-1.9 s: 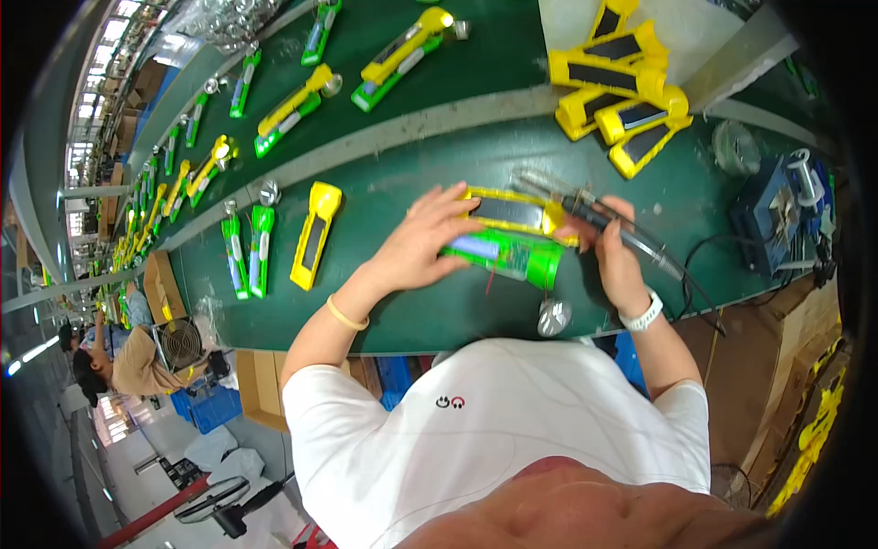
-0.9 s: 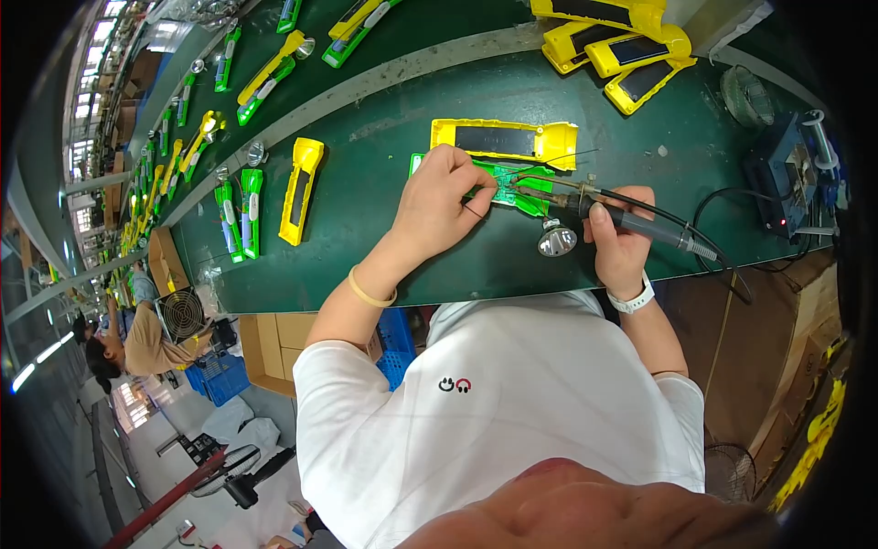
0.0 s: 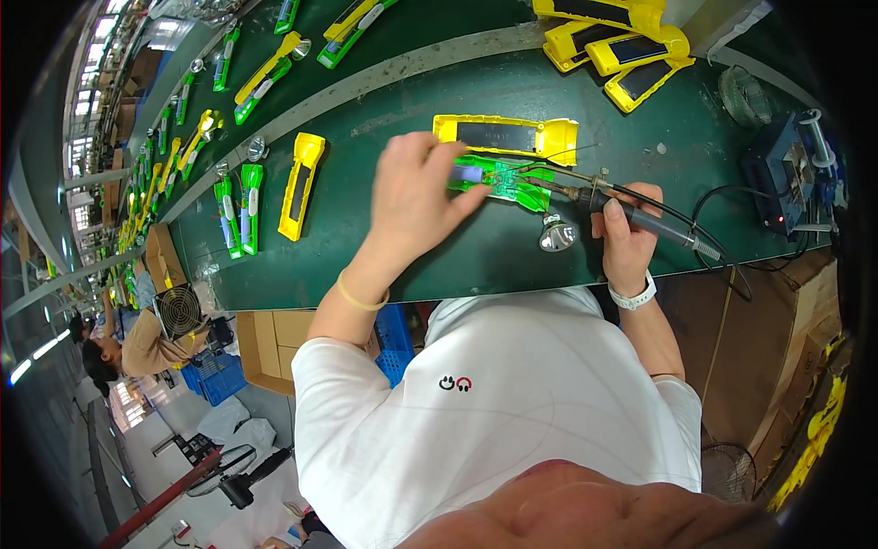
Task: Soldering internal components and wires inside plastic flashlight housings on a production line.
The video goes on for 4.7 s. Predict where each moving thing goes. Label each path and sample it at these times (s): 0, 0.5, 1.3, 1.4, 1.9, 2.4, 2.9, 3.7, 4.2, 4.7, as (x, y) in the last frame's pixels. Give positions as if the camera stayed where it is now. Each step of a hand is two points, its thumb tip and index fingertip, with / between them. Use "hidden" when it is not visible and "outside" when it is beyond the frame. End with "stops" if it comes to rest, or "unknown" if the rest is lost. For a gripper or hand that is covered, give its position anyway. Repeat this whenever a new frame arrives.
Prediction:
soldering iron with solder feed tube: (635, 215) (635, 217) (638, 207) (649, 193) (655, 129) (658, 173) (646, 188) (644, 167) (645, 171) (599, 168)
yellow flashlight shell with solar panel: (503, 137) (503, 137) (503, 137) (503, 137) (503, 137) (514, 149) (516, 152) (522, 153) (530, 151) (511, 142)
left hand: (470, 181)/(457, 166) (479, 194)/(494, 182) (478, 198)/(500, 188) (481, 199)/(501, 188) (543, 175)/(545, 158) (522, 163)/(524, 158) (519, 167)/(524, 162) (528, 170)/(532, 163) (498, 158)/(494, 142) (474, 139)/(476, 134)
right hand: (606, 204)/(623, 195) (606, 207)/(622, 198) (615, 197)/(626, 185) (639, 180)/(643, 168) (647, 113)/(631, 107) (643, 158)/(653, 155) (611, 179)/(626, 172) (622, 153)/(631, 142) (626, 160)/(638, 151) (564, 158)/(583, 150)

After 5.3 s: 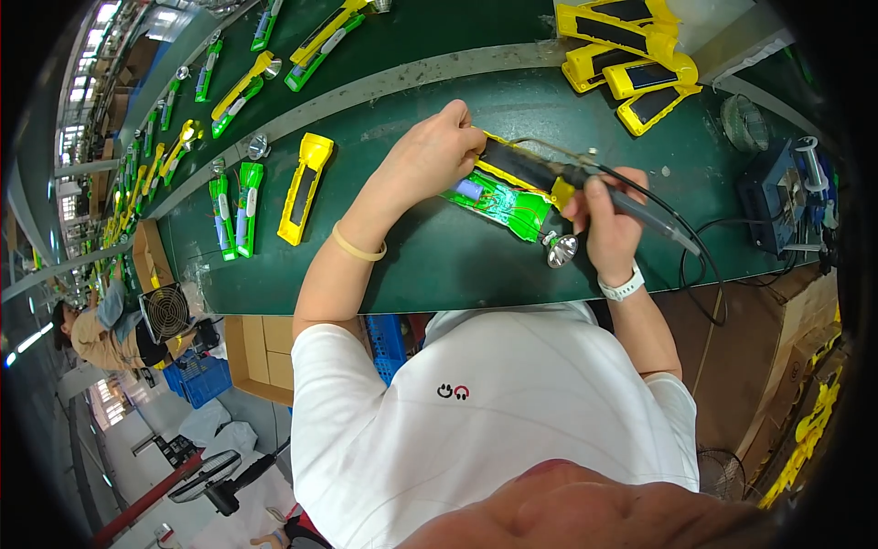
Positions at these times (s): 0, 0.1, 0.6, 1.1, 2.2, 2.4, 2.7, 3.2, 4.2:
soldering iron with solder feed tube: (617, 200) (654, 200) (643, 196) (588, 191) (742, 136) (730, 110) (696, 183) (676, 223) (669, 212)
green flashlight housing with battery and reflector: (487, 199) (487, 199) (487, 199) (487, 199) (487, 199) (487, 199) (487, 199) (464, 96) (399, 26)
yellow flashlight shell with solar panel: (514, 165) (527, 169) (528, 170) (509, 161) (542, 173) (550, 172) (553, 170) (479, 69) (425, 6)
yellow flashlight shell with solar panel: (616, 33) (616, 33) (616, 33) (616, 33) (616, 33) (631, 40) (612, 127) (603, 142) (567, 150)
left hand: (468, 157)/(472, 152) (469, 157)/(473, 151) (474, 155)/(472, 150) (479, 155)/(476, 149) (477, 153)/(474, 147) (481, 149)/(478, 144) (498, 149)/(502, 134) (444, 109)/(429, 79) (464, 150)/(483, 107)
right hand: (591, 184)/(607, 176) (644, 182)/(653, 174) (617, 177)/(630, 170) (557, 182)/(575, 175) (736, 112)/(732, 99) (718, 77)/(710, 66) (707, 189)/(702, 166) (676, 212)/(671, 193) (656, 202)/(647, 185)

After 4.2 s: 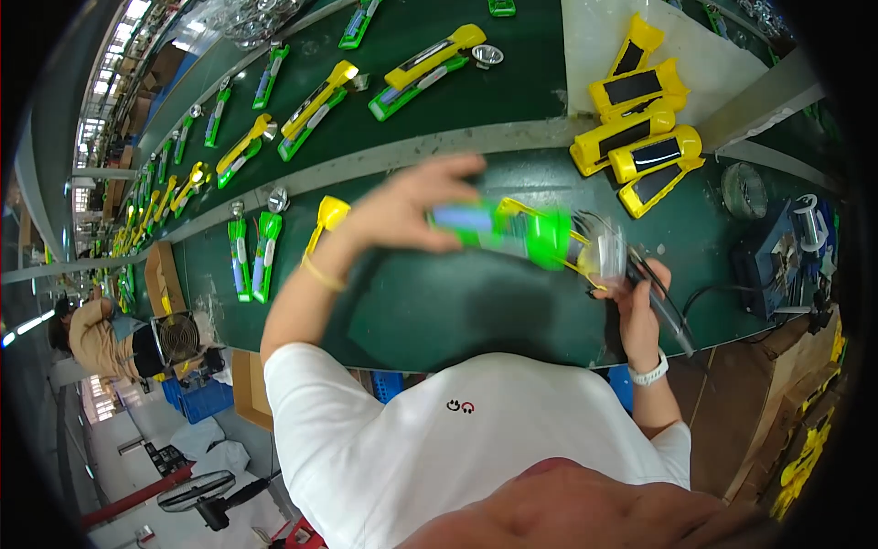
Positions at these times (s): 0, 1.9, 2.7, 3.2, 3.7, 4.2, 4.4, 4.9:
soldering iron with solder feed tube: (653, 291) (619, 298) (619, 302) (613, 300) (635, 278) (626, 230) (607, 241) (636, 305)
yellow flashlight shell with solar panel: (556, 233) (502, 225) (502, 225) (502, 225) (502, 225) (502, 225) (499, 237) (507, 245)
green flashlight housing with battery and reflector: (501, 229) (489, 259) (490, 259) (489, 256) (489, 259) (491, 263) (470, 262) (472, 267)
left hand: (456, 233)/(475, 190) (490, 271)/(489, 256) (485, 277)/(495, 273) (486, 276)/(498, 270) (516, 284)/(527, 264) (528, 259)/(524, 255) (508, 254)/(505, 249) (512, 264)/(518, 259)
right hand: (640, 283)/(634, 262) (599, 290)/(615, 280) (593, 293)/(608, 284) (583, 292)/(600, 282) (646, 269)/(624, 244) (619, 218)/(614, 198) (607, 234)/(599, 216) (608, 294)/(623, 286)

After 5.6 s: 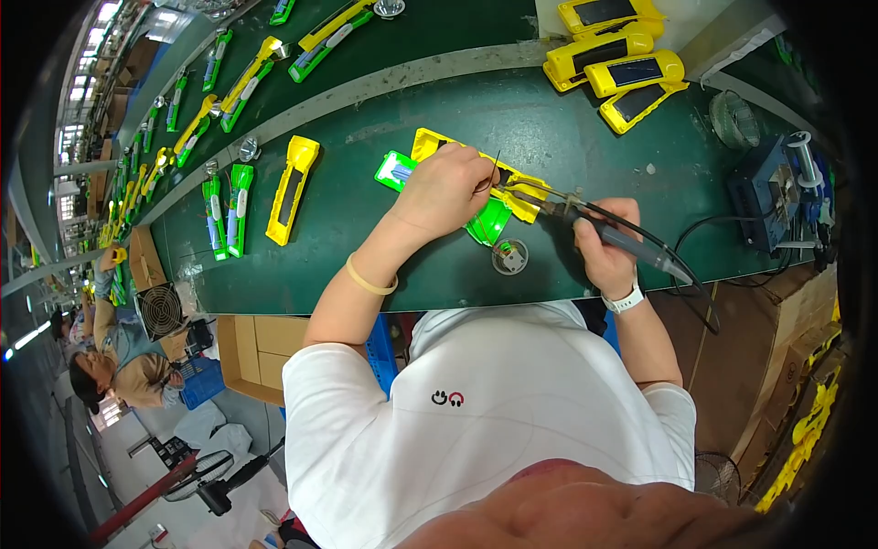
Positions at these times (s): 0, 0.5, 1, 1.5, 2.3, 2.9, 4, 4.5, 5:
soldering iron with solder feed tube: (615, 237) (602, 197) (614, 205) (630, 208) (564, 210) (644, 205) (638, 209) (654, 95) (727, 228)
yellow flashlight shell with solar panel: (480, 172) (476, 170) (489, 186) (498, 186) (470, 178) (490, 184) (487, 185) (489, 187) (498, 189)
green flashlight housing with battery and reflector: (443, 196) (444, 194) (453, 212) stops
left hand: (485, 185)/(489, 180) (486, 185)/(488, 180) (500, 201)/(500, 194) (469, 206)/(467, 194) (439, 180)/(443, 173) (437, 179)/(439, 172) (434, 179)/(436, 174) (435, 176)/(439, 171) (607, 98)/(629, 68)
right hand: (574, 224)/(593, 215) (570, 179)/(581, 167) (584, 186)/(594, 175) (604, 186)/(612, 177) (522, 200)/(543, 192) (633, 188)/(637, 182) (623, 190)/(633, 179) (642, 82)/(632, 59) (737, 254)/(736, 216)

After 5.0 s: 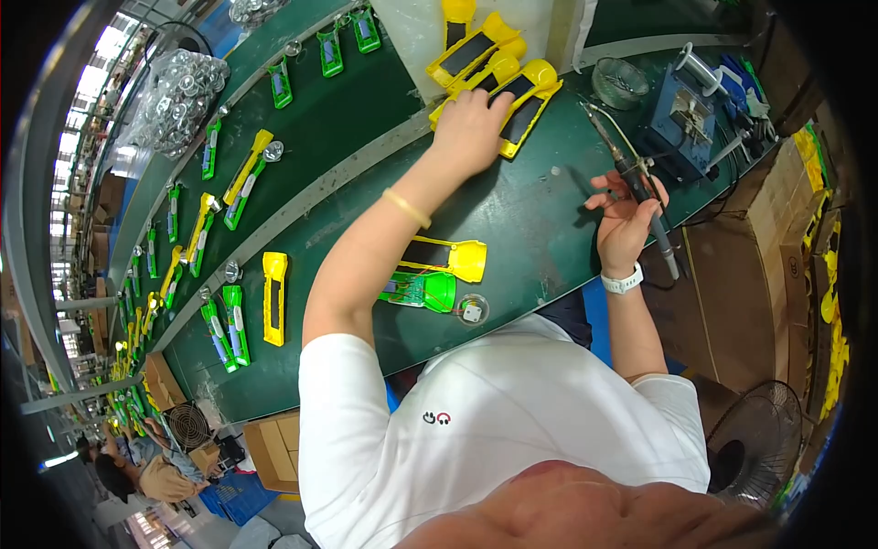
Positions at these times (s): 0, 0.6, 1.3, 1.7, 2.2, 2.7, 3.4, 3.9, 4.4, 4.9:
soldering iron with solder feed tube: (639, 189) (591, 213) (556, 208) (551, 209) (553, 207) (545, 186) (538, 227) (537, 241) (537, 234) (544, 232)
yellow flashlight shell with solar panel: (429, 255) (429, 255) (365, 210) (294, 152) stops
green flashlight housing with battery and reflector: (407, 290) (407, 290) (378, 240) (302, 155) stops
yellow flashlight shell with solar panel: (512, 93) (455, 208) (469, 201) (459, 203) (461, 205) (421, 221) stops
green flashlight housing with battery and reflector: (280, 84) (280, 84) (280, 84) (280, 84) (324, 124) (410, 258) stops
left hand: (495, 137)/(501, 101) (398, 204)/(394, 187) (364, 255)/(357, 225) (302, 108)/(289, 96) (308, 170)/(293, 144) (372, 301)/(343, 279) (422, 263)/(419, 257) (421, 263)/(418, 257) (422, 264)/(418, 258) (417, 273)/(407, 255)
right hand: (658, 205)/(645, 174) (607, 222)/(587, 186) (556, 204)/(544, 186) (553, 215)/(543, 198) (557, 203)/(545, 187) (546, 184)/(535, 169) (514, 231)/(528, 218) (500, 250)/(515, 235) (504, 242)/(518, 227) (518, 234)/(530, 221)

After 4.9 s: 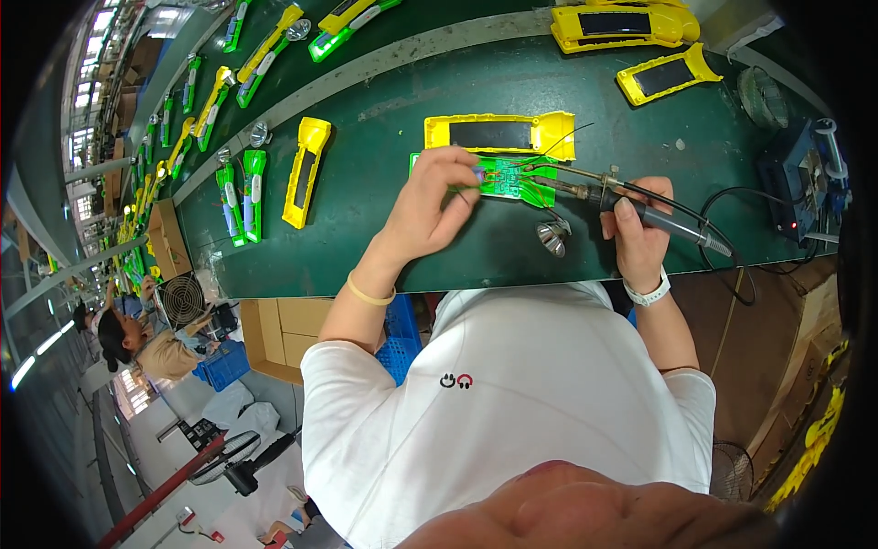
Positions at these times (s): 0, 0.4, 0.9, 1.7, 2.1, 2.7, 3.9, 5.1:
soldering iron with solder feed tube: (645, 214) (643, 213) (643, 213) (646, 210) (672, 151) (653, 127) (647, 194) (643, 155)
left hand: (480, 199)/(476, 175) (475, 218)/(482, 189) (477, 201)/(490, 188) (483, 197)/(510, 184) (492, 196)/(508, 181) (528, 164)/(532, 153) (515, 159)/(514, 156) (518, 151)/(515, 151)
right hand: (616, 203)/(632, 193) (614, 204)/(628, 193) (615, 202)/(632, 193) (603, 203)/(621, 194) (686, 145)/(667, 115) (644, 103)/(620, 87) (610, 186)/(626, 176) (607, 136)/(614, 123)

